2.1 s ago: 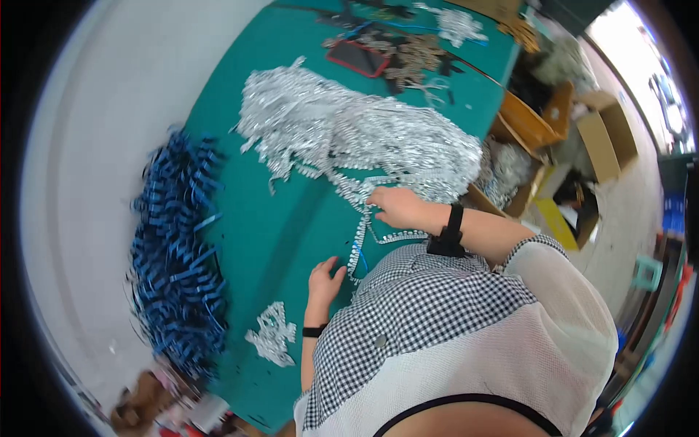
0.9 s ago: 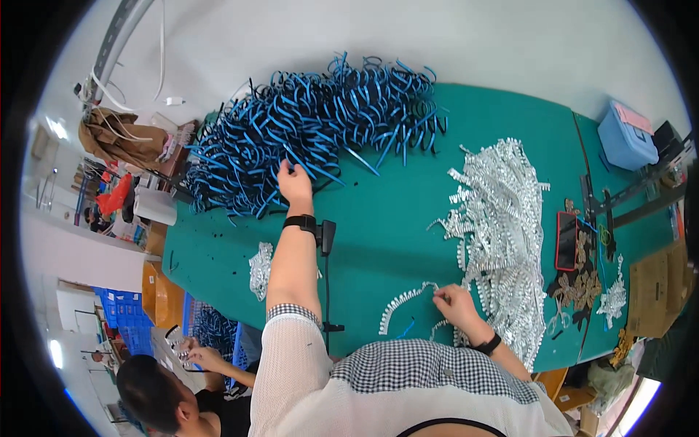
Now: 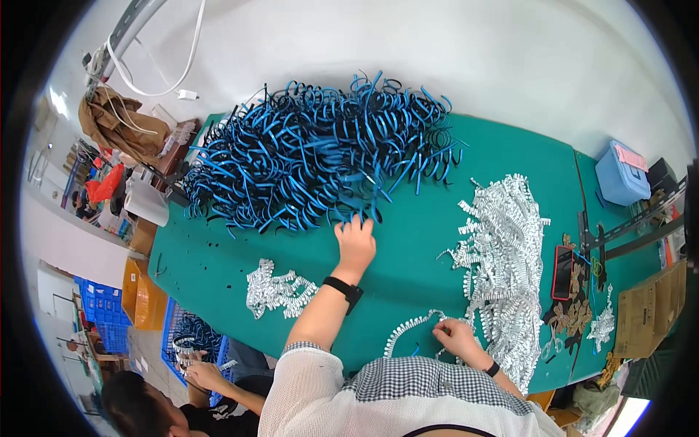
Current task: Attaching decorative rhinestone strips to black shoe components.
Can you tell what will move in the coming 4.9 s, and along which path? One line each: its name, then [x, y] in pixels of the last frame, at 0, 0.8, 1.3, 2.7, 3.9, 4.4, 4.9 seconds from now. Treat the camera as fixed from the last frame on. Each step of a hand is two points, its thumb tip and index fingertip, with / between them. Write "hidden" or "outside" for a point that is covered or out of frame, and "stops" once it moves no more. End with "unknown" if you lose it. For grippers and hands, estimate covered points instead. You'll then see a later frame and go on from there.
black spiral shoe strap: [358, 210] [356, 262] [396, 319] [367, 405] [357, 411] [335, 410] [328, 393]
long blue backing film: hidden hidden [398, 319] [350, 404] [349, 422] [328, 420] [319, 402]
short blue backing film piece: hidden hidden hidden [377, 411] [364, 407] [343, 414] [327, 394]
left hand: [367, 237]/[369, 225] [356, 266]/[356, 255] [376, 326]/[389, 296] [336, 407]/[331, 397] [329, 406]/[341, 393] [315, 415]/[318, 408] [302, 387]/[309, 382]
right hand: [436, 334]/[438, 331] [435, 329]/[436, 325] [442, 345]/[442, 317] [385, 417]/[385, 414] [385, 410]/[375, 406] [369, 415]/[356, 412] [355, 403]/[342, 394]

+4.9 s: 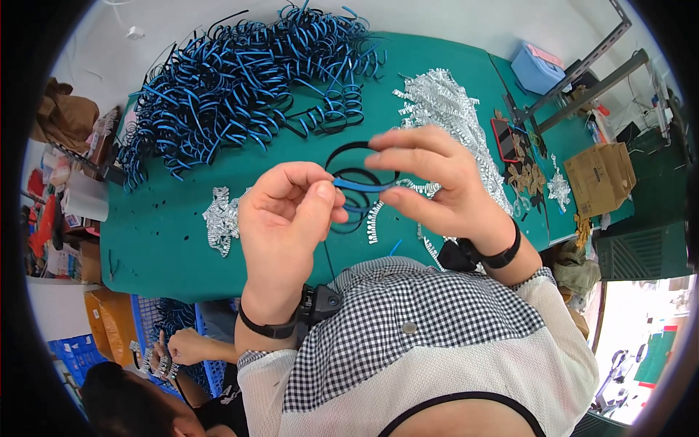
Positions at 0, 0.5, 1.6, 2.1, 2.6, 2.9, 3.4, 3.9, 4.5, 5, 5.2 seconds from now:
black spiral shoe strap: [358, 184] [323, 124] [322, 119] [312, 117] [318, 119] [327, 135] [323, 148] [320, 147] [327, 147] [349, 165] [350, 167]
long blue backing film: [352, 209] hidden hidden hidden hidden hidden hidden hidden hidden hidden [348, 180]
short blue backing film piece: [358, 186] [337, 149] hidden hidden [359, 142] [366, 151] [346, 157] [342, 151] [348, 155] [371, 163] [378, 148]
left hand: [326, 186]/[332, 178] [324, 157]/[327, 147] [349, 163]/[341, 147] [343, 163]/[335, 146] [338, 160]/[334, 149] [298, 157]/[301, 145] [284, 158]/[288, 147] [282, 156]/[286, 145] [292, 156]/[297, 148] [309, 162]/[316, 153] [308, 166]/[310, 148]
right hand: [390, 200]/[378, 167] [360, 160]/[353, 147] [375, 151]/[371, 135] [362, 152]/[370, 141] [376, 151]/[370, 139] [385, 157]/[377, 150] [378, 162]/[363, 152] [383, 177]/[368, 172] [382, 201]/[376, 173] [349, 215]/[344, 139] [348, 220]/[346, 134]

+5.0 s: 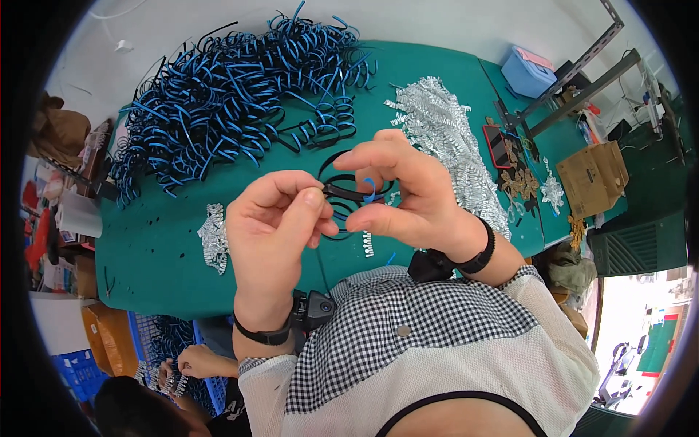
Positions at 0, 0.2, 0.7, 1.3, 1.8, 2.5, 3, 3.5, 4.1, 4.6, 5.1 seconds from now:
black spiral shoe strap: [347, 192] [349, 195] [352, 209] [350, 212] [353, 209] [360, 213] [362, 212] [364, 211] [369, 216] [371, 215] [395, 212]
long blue backing film: hidden [347, 209] [350, 219] [357, 264] [367, 260] [357, 233] [357, 239] [360, 244] [363, 248] [369, 246] [393, 244]
short blue backing film piece: [370, 190] [377, 175] hidden hidden [369, 194] [398, 180] [390, 177] [405, 180] [409, 176] hidden hidden
left hand: [307, 190]/[313, 180] [306, 195]/[308, 176] [340, 241]/[340, 222] [345, 249]/[359, 232] [357, 248]/[370, 229] [304, 230]/[300, 219] [347, 204]/[342, 181] [362, 207]/[357, 158] [350, 212]/[353, 186] [349, 214]/[346, 189] [380, 215]/[374, 165]
right hand: [349, 242]/[342, 166] [348, 248]/[344, 161] [360, 247]/[346, 202] [372, 253]/[361, 238] [384, 252]/[371, 240] [393, 229]/[360, 185] [389, 210]/[370, 163] [398, 201]/[389, 192] [420, 172]/[417, 165] [423, 145]/[415, 117] [392, 188]/[388, 167]

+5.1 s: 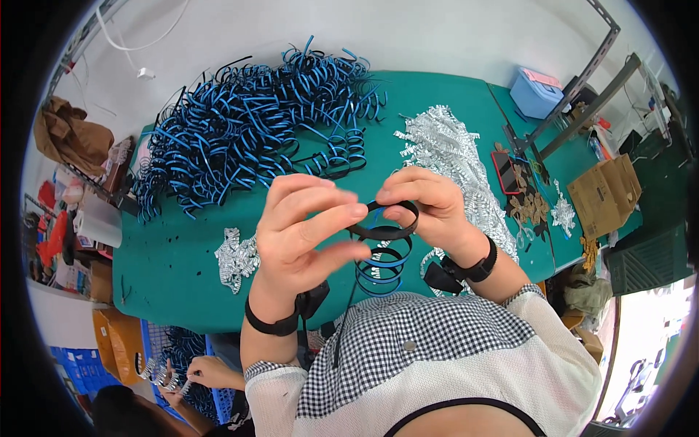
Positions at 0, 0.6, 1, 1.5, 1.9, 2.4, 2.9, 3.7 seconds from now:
black spiral shoe strap: [382, 243] [385, 228] [377, 135] [407, 189] [438, 126] [413, 159] [392, 189] [382, 187]
long blue backing film: [380, 271] [382, 242] [380, 201] [324, 193] [332, 239] [349, 215] [362, 222] [318, 228]
left hand: [367, 245]/[358, 202] [347, 192]/[353, 188] [359, 266]/[365, 255] [255, 213]/[257, 210] [230, 317]/[232, 311] [317, 256]/[308, 226] [355, 208]/[361, 201] [284, 248]/[283, 234]
right hand: [384, 220]/[379, 202] [398, 205]/[397, 191] [410, 144]/[417, 138] [430, 162]/[432, 152] [475, 138]/[482, 136] [450, 161]/[454, 153] [418, 181]/[425, 171] [424, 179]/[422, 172]

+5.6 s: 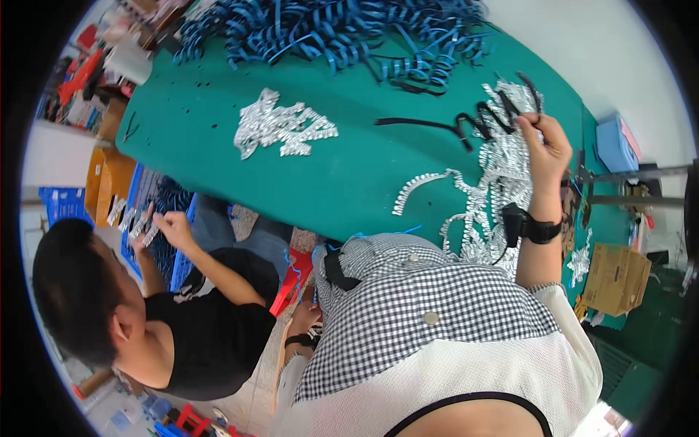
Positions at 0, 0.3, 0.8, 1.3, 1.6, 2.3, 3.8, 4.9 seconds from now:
black spiral shoe strap: [483, 120] [454, 146] [449, 183] [444, 180] [439, 146] [397, 100] [404, 77] [448, 111]
silver rhinestone strip: [415, 182] [415, 182] [415, 182] [415, 182] [415, 182] [421, 191] [549, 144] [434, 153]
left hand: [302, 285]/[301, 281] [293, 254]/[294, 251] [387, 131]/[395, 127] [413, 130]/[422, 127] [405, 111]/[410, 109] [361, 90]/[364, 91] [372, 67]/[381, 63] [421, 103]/[430, 100]
right hand: [524, 124]/[530, 121] [495, 138]/[504, 131] [470, 166]/[482, 156] [461, 164]/[470, 153] [448, 146]/[457, 118] [403, 221]/[400, 219] [589, 106]/[591, 96] [462, 147]/[460, 133]

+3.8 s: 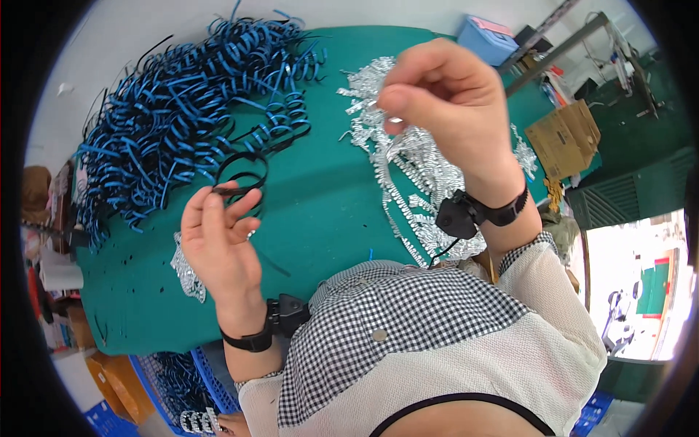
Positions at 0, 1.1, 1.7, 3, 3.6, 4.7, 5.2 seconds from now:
black spiral shoe strap: [240, 180] [288, 187] [266, 158] [305, 175] [290, 165] [279, 158] [283, 161]
silver rhinestone strip: [388, 153] [283, 230] [300, 207] [329, 220] [304, 237] [297, 208] [297, 213]
left hand: [211, 197]/[217, 183] [263, 199]/[269, 189] [264, 186]/[268, 173] [276, 207]/[286, 194] [276, 202]/[282, 186] [289, 207]/[295, 190] [287, 216]/[290, 199]
right hand: [396, 92]/[394, 75] [311, 223]/[301, 213] [314, 205]/[308, 193] [365, 198]/[355, 185] [340, 217]/[331, 201] [318, 199]/[314, 179] [318, 205]/[311, 189]

